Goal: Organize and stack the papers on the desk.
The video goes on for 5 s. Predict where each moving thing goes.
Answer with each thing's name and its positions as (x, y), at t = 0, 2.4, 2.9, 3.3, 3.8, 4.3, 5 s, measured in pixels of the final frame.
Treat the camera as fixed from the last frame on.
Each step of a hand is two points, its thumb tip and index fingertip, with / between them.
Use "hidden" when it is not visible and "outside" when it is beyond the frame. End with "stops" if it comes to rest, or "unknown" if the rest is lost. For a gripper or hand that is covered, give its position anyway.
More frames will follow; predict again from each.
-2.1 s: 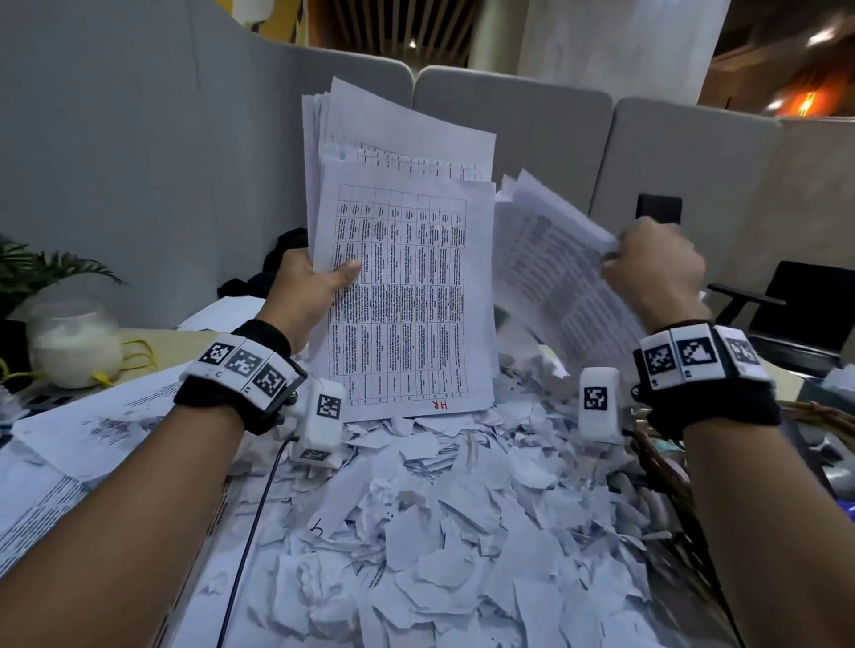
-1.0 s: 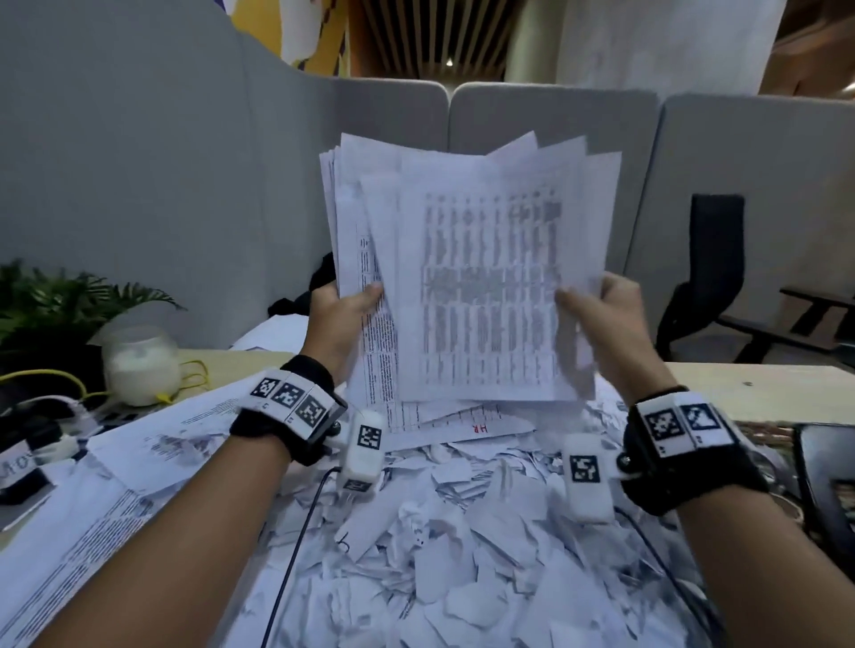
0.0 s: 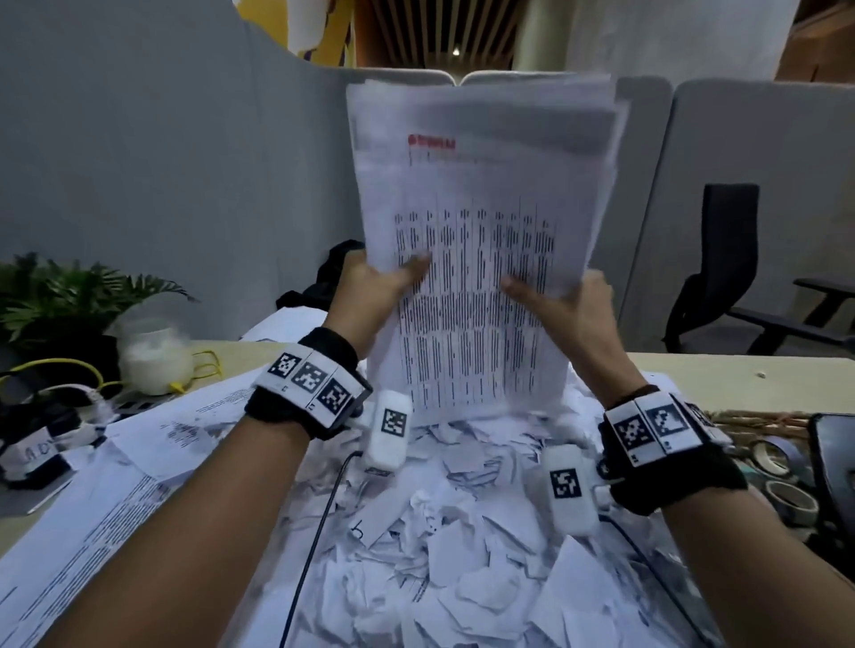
thick stack of printed papers: (478, 254) (441, 251) (446, 265) (408, 311) (454, 309) (468, 268) (445, 283)
bunch of sheets printed with tables: (474, 294) (444, 283) (448, 296) (415, 331) hidden hidden hidden
bunch of curled printed sheets: hidden (613, 348) (649, 240) (530, 190) (459, 330) (465, 268) (445, 314)
left hand: (431, 252)/(425, 249) (399, 272)/(391, 266) (404, 280)/(393, 272) (392, 300)/(380, 284) (430, 309)/(410, 284) (430, 285)/(416, 274) (415, 276)/(398, 257)
right hand: (502, 277)/(515, 272) (639, 385)/(650, 378) (676, 256)/(709, 230) (591, 215)/(626, 176) (510, 338)/(507, 314) (531, 234)/(544, 211) (478, 317)/(483, 301)

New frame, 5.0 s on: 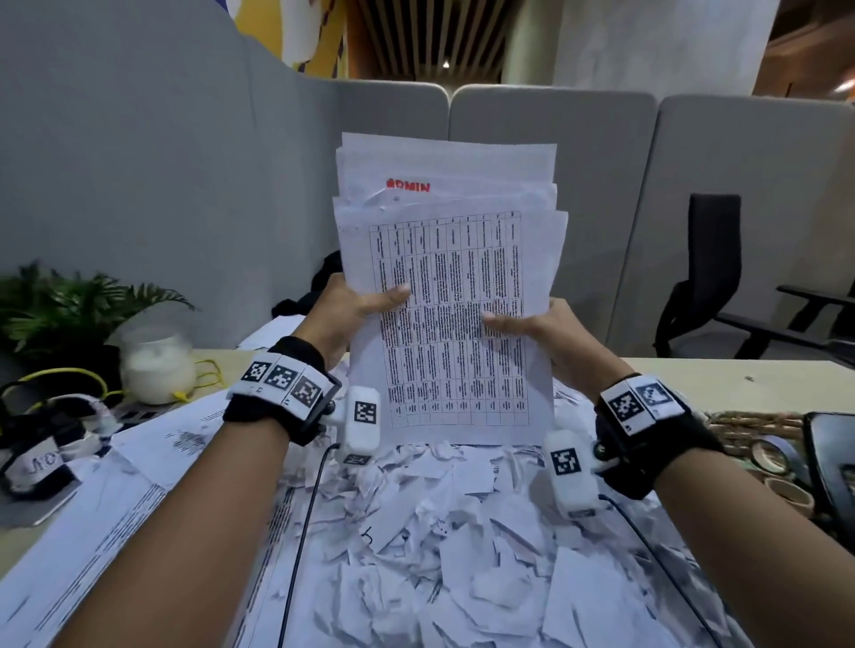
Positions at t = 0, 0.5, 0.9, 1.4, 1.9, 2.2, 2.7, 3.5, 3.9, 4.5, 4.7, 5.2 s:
thick stack of printed papers: (452, 291) (445, 261) (278, 217) outside outside outside (54, 361) (248, 462) (207, 279) (255, 304) (266, 338) (155, 260)
bunch of curled printed sheets: (452, 321) (444, 292) (281, 253) outside outside outside (64, 376) hidden hidden hidden hidden hidden
printed sheet with blank back: hidden (272, 609) (272, 609) outside (151, 632) (288, 428) (374, 213) (241, 481) (221, 321) (265, 346) (274, 373) (164, 311)
left hand: (424, 285)/(406, 266) (401, 253)/(378, 249) (194, 228)/(174, 214) outside outside outside outside (220, 473)/(204, 460) (150, 302)/(112, 264) (201, 344)/(185, 312) (231, 392)/(221, 356) (64, 299)/(46, 282)
right hand: (484, 324)/(487, 308) (470, 269)/(483, 249) (327, 234)/(332, 218) outside (42, 618)/(66, 617) (236, 298)/(252, 317) (511, 15)/(483, 35) (139, 592)/(77, 626) (352, 284)/(388, 238) (325, 347)/(333, 303) (319, 411)/(314, 368) (310, 598)/(320, 530)

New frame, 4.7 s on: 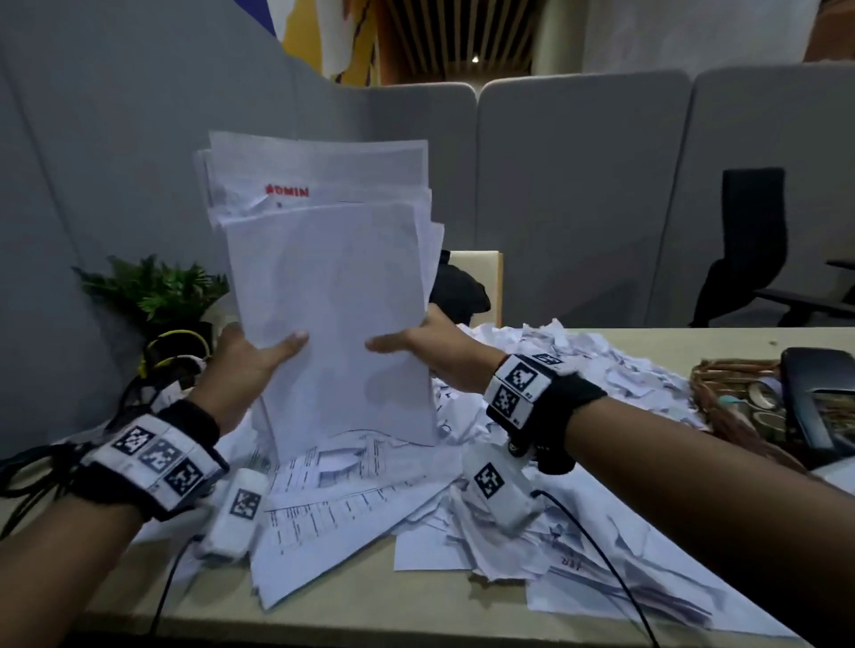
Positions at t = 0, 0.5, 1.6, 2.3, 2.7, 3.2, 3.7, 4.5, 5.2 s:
thick stack of printed papers: (331, 294) (254, 240) (279, 223) (365, 289) (380, 266) (427, 241) (356, 286) (116, 331) (149, 324)
printed sheet with blank back: (337, 323) (259, 278) (282, 242) hidden hidden hidden hidden hidden hidden
sheets headed TASK LIST in blue: (347, 521) (347, 521) (422, 265) (389, 266) (390, 265) (426, 231) (355, 276) (118, 327) (151, 317)
printed sheet with blue heading: hidden hidden hidden hidden hidden hidden hidden (308, 445) (295, 347)
left hand: (309, 333)/(299, 311) (200, 267)/(186, 257) (267, 239)/(237, 245) (320, 302)/(327, 300) (352, 272)/(342, 280) (395, 214)/(382, 270) (303, 283)/(302, 280) (68, 325)/(40, 342) (105, 307)/(88, 321)
right hand: (371, 347)/(366, 317) (371, 465)/(375, 428) (474, 208)/(493, 225) (420, 320)/(373, 283) (362, 349)/(342, 321) (452, 216)/(458, 239) (405, 273)/(412, 285) (266, 514)/(252, 474) (348, 297)/(334, 296)

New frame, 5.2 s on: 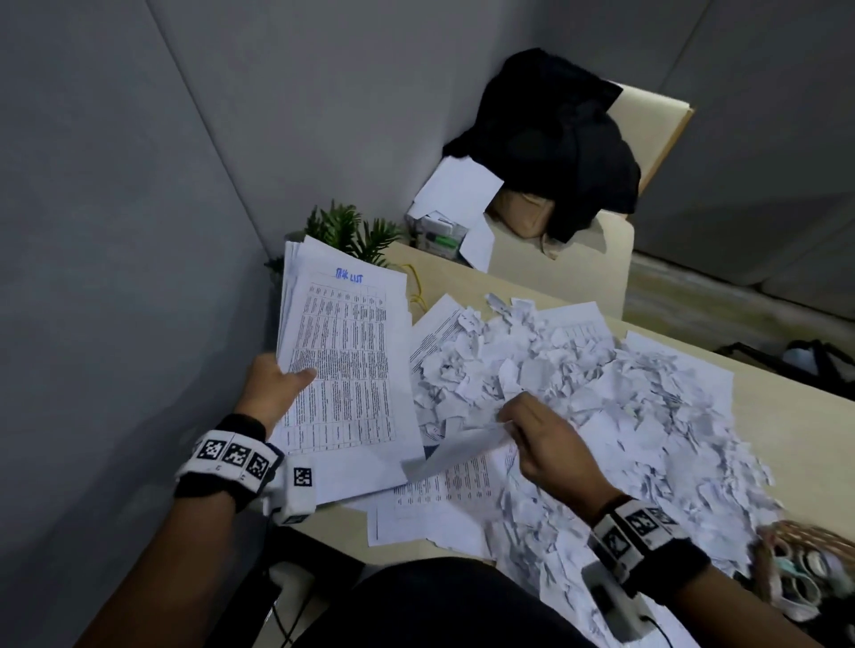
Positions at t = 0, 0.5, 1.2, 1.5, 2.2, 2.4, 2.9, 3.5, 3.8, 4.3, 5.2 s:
thick stack of printed papers: (345, 371) (395, 418) (426, 460) (430, 448) (435, 366) (429, 391) (417, 380) (319, 372) (293, 393) (319, 402) (346, 410)
sheets headed TASK LIST in blue: (347, 371) (398, 418) hidden hidden hidden hidden hidden hidden hidden hidden hidden
printed sheet with blue heading: (461, 452) (541, 391) (436, 426) (437, 448) (434, 374) hidden hidden hidden hidden hidden hidden
printed sheet marked HR in red: hidden hidden hidden hidden hidden hidden hidden (427, 340) (417, 357) (439, 377) (376, 395)
left hand: (316, 365)/(298, 355) (370, 406)/(352, 391) (382, 406)/(401, 418) (403, 445)/(385, 436) (406, 403)/(391, 379) (403, 412)/(386, 408) (404, 416)/(390, 402) (280, 385)/(275, 385) (257, 408)/(247, 410) (283, 413)/(275, 413) (320, 426)/(318, 412)
right hand: (513, 427)/(502, 423) (661, 323)/(645, 314) (464, 509)/(449, 506) (449, 517)/(435, 497) (472, 408)/(476, 368) (460, 415)/(468, 383) (457, 422)/(463, 405) (450, 381)/(454, 356) (417, 388)/(393, 365) (432, 357)/(432, 360) (415, 346)/(423, 342)

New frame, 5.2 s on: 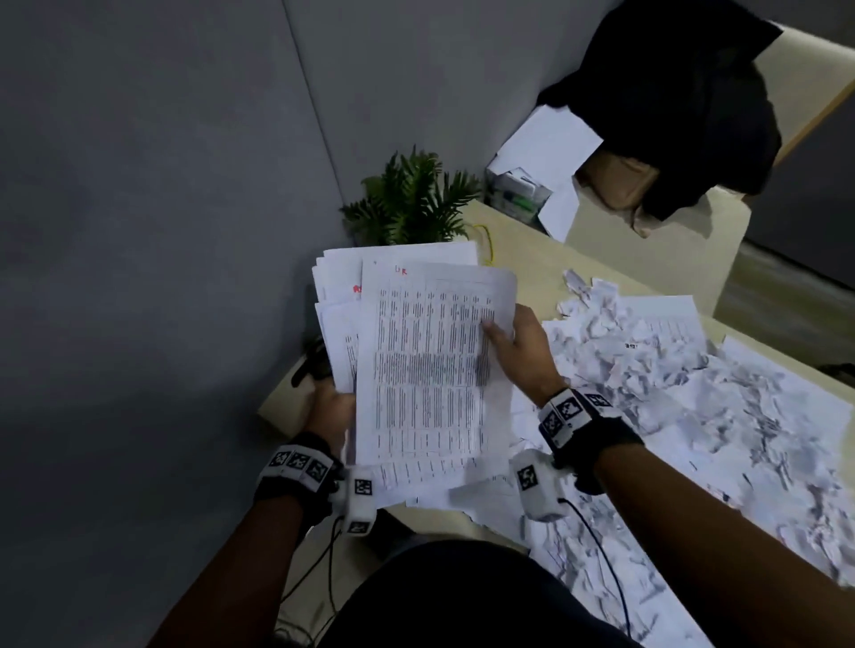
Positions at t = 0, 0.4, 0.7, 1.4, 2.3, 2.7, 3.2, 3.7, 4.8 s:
thick stack of printed papers: (401, 371) (420, 397) (395, 408) (324, 435) (350, 406) (380, 392) (383, 370) (442, 297) (422, 318)
printed sheet marked HR in red: (434, 363) (423, 405) (400, 425) (324, 449) (358, 431) (385, 408) (344, 408) hidden hidden
sheet printed with a table: hidden hidden hidden (451, 397) (450, 398) (455, 309) (431, 350) (444, 324) (422, 361)
left hand: (374, 384)/(373, 369) (358, 366)/(382, 367) (346, 406)/(356, 397) (286, 449)/(278, 429) (329, 438)/(320, 414) (356, 412)/(351, 392) (363, 394)/(358, 365) (358, 315)/(384, 316) (386, 368)/(379, 339)
right hand: (484, 319)/(491, 315) (448, 351)/(483, 336) (416, 373)/(451, 353) (482, 448)/(430, 430) (465, 352)/(446, 366) (535, 260)/(514, 256) (482, 317)/(482, 327) (481, 307)/(489, 295) (457, 358)/(459, 328)

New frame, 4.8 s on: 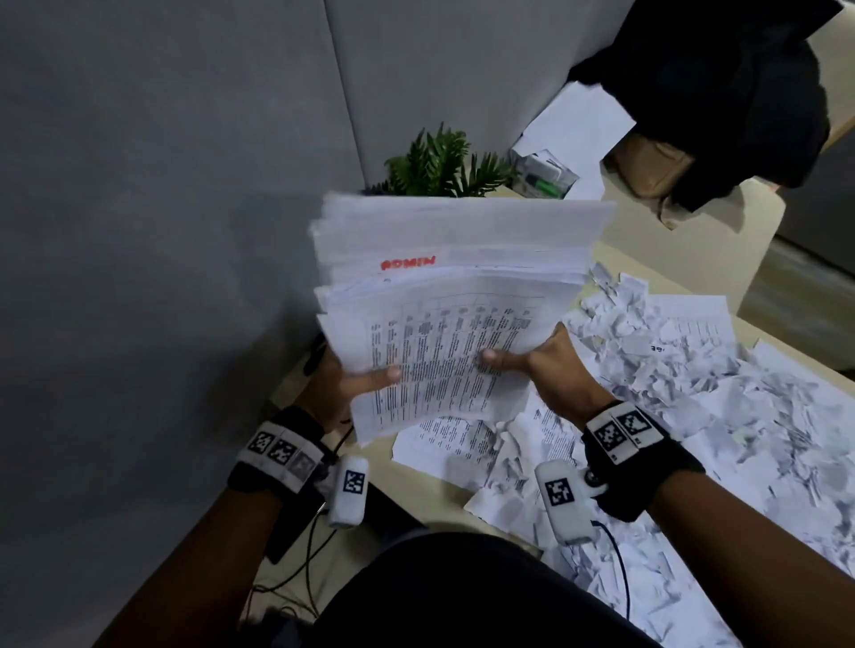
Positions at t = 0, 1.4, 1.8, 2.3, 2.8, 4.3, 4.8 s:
thick stack of printed papers: (448, 314) (390, 321) (418, 330) (525, 337) (542, 369) (473, 313) (467, 319)
sheet printed with a table: (444, 358) (395, 356) (416, 367) hidden hidden hidden hidden
sheet printed with a table: (448, 448) (463, 384) (557, 304) (530, 386) (548, 383) (471, 339) (464, 347)
left hand: (408, 367)/(401, 334) (358, 359)/(346, 340) (411, 357)/(401, 334) (460, 346)/(460, 326) (512, 355)/(505, 332) (431, 317)/(432, 302) (424, 323)/(421, 308)
right hand: (483, 359)/(486, 327) (491, 335)/(484, 339) (596, 248)/(619, 241) (574, 327)/(594, 315) (587, 334)/(595, 340) (482, 462)/(492, 470) (498, 460)/(506, 475)

